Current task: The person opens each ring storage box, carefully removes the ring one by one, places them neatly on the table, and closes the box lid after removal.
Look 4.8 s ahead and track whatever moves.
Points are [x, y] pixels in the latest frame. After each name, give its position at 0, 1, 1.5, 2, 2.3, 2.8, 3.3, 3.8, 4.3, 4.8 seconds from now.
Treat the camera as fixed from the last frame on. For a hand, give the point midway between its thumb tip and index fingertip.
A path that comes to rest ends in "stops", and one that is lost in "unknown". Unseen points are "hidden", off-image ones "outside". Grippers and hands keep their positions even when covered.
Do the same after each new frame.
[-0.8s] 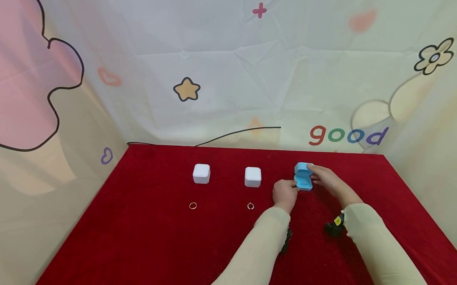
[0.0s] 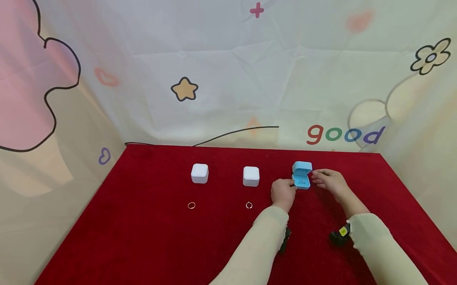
right hand: [310, 170] [302, 180] stops

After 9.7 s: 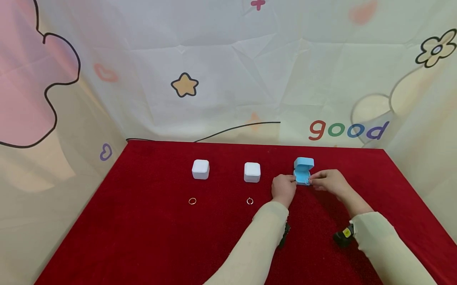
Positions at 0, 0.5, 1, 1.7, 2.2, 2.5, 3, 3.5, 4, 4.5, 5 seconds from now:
thin metal ring: [307, 182] [308, 185] [308, 187] [308, 192] [308, 196] [307, 197] [308, 199] [308, 202] [308, 204] stops
right hand: [306, 178] [307, 181] [307, 183] [305, 189] [306, 192] [305, 193] [305, 196] [306, 198] [307, 199] stops

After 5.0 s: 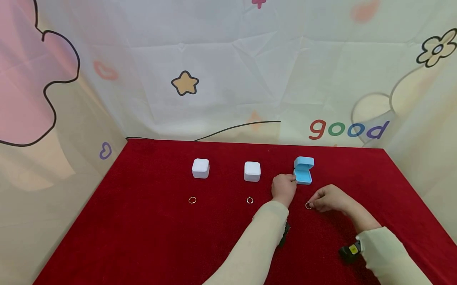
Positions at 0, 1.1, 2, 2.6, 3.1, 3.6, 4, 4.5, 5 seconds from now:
right hand: [308, 201] [308, 201] [308, 200] [306, 199] [307, 191] [312, 176] [314, 167] [313, 161] [310, 159]

